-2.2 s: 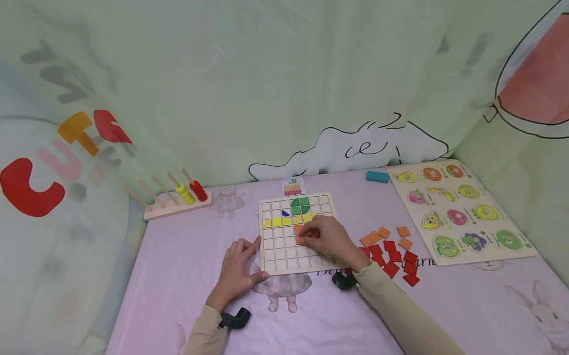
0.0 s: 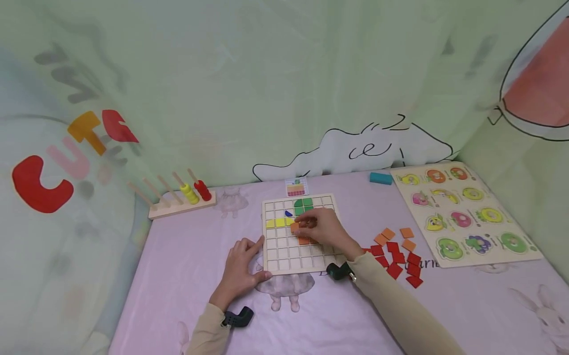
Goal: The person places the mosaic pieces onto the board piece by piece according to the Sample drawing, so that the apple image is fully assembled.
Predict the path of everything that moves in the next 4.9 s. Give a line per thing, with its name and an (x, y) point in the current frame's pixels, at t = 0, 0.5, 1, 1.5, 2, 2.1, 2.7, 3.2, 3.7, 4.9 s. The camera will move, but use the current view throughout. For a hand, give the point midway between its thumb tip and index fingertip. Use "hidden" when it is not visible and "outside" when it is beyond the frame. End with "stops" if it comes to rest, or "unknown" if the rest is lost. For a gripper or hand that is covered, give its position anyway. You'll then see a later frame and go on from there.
orange square tile: (380, 240) (380, 240) (380, 240) (380, 240) (381, 239) (381, 239) (381, 239) (380, 233) (338, 220) (292, 240)
right hand: (309, 227) (304, 227) (303, 230) (333, 222) (385, 234) (386, 235) (391, 233) (391, 232) (351, 219) (304, 240)

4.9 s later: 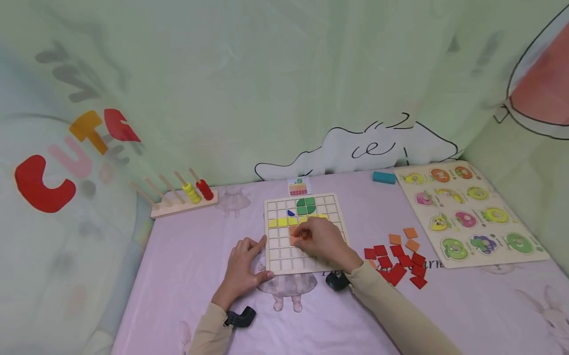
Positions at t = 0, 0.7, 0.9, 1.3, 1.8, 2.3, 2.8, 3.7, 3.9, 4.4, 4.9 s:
orange square tile: hidden hidden hidden (370, 265) (370, 265) (356, 242) (314, 222) (285, 231) stops
right hand: (307, 240) (314, 238) (338, 241) (377, 263) (379, 267) (362, 242) (328, 222) (297, 229) (298, 230) (297, 231) (368, 220)

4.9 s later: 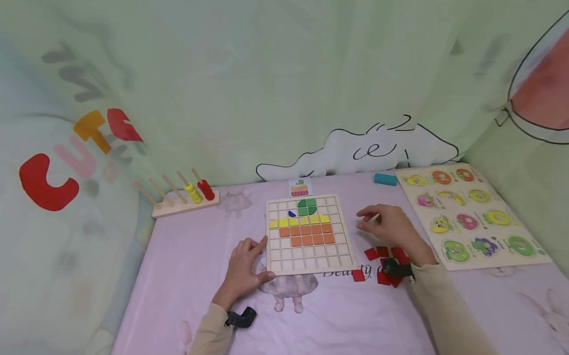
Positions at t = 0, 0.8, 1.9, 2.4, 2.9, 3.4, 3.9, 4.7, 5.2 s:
orange square tile: (396, 240) (396, 240) (380, 218) (336, 216) (289, 239) (285, 243) stops
right hand: (369, 221) (406, 240) (389, 218) (349, 215) (302, 238) (297, 242) (305, 238) (419, 239) (422, 240)

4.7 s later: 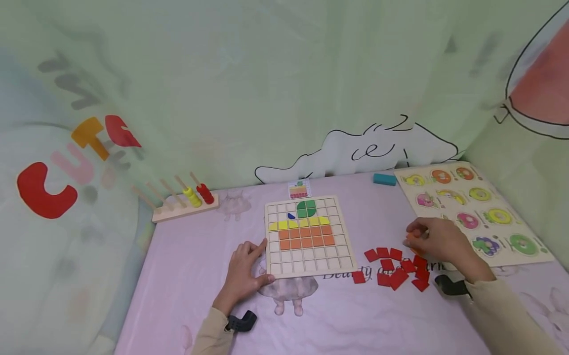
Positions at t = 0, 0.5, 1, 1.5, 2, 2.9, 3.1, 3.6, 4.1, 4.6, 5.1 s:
orange square tile: (413, 236) (412, 239) (386, 219) (316, 221) (278, 235) stops
orange square tile: (418, 250) (418, 250) (418, 250) (418, 250) (418, 250) (418, 250) (418, 250) (418, 250) (418, 250) (415, 251) (408, 244)
right hand: (419, 239) (422, 240) (391, 219) (328, 221) (290, 235) (286, 235) (286, 235) (342, 219) (421, 240) (422, 247) (412, 244)

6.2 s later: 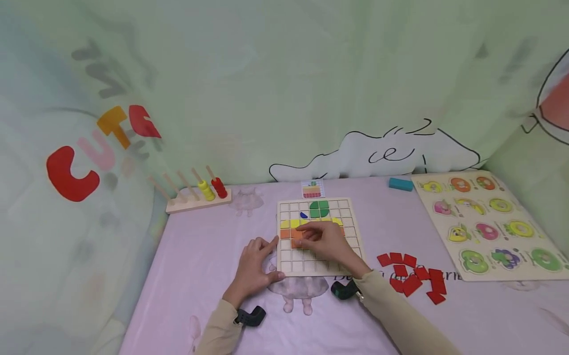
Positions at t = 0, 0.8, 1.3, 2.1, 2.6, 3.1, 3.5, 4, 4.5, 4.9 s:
orange square tile: (297, 235) (285, 243) stops
red square tile: (384, 259) (384, 259) (384, 259) (384, 259) (381, 257) (367, 241) (315, 236) (287, 251) stops
right hand: (310, 236) (298, 244) (308, 241) (393, 258) (391, 257) (372, 242) (328, 236) (299, 253) stops

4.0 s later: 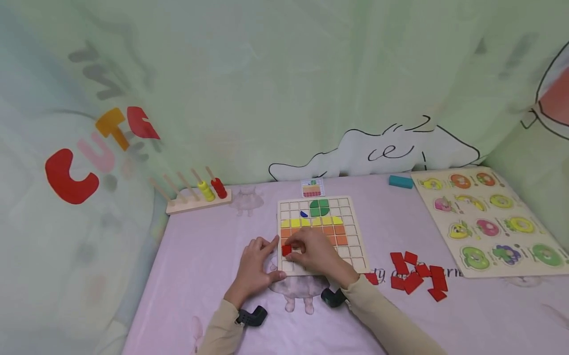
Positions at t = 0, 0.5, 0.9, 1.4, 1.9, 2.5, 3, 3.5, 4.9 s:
red square tile: (397, 257) (397, 257) (397, 257) (397, 258) (397, 259) (357, 244) (310, 244) (298, 253) (298, 254)
right hand: (299, 252) (300, 254) (299, 254) (370, 241) (409, 261) (369, 242) (326, 246) (314, 253) (416, 254)

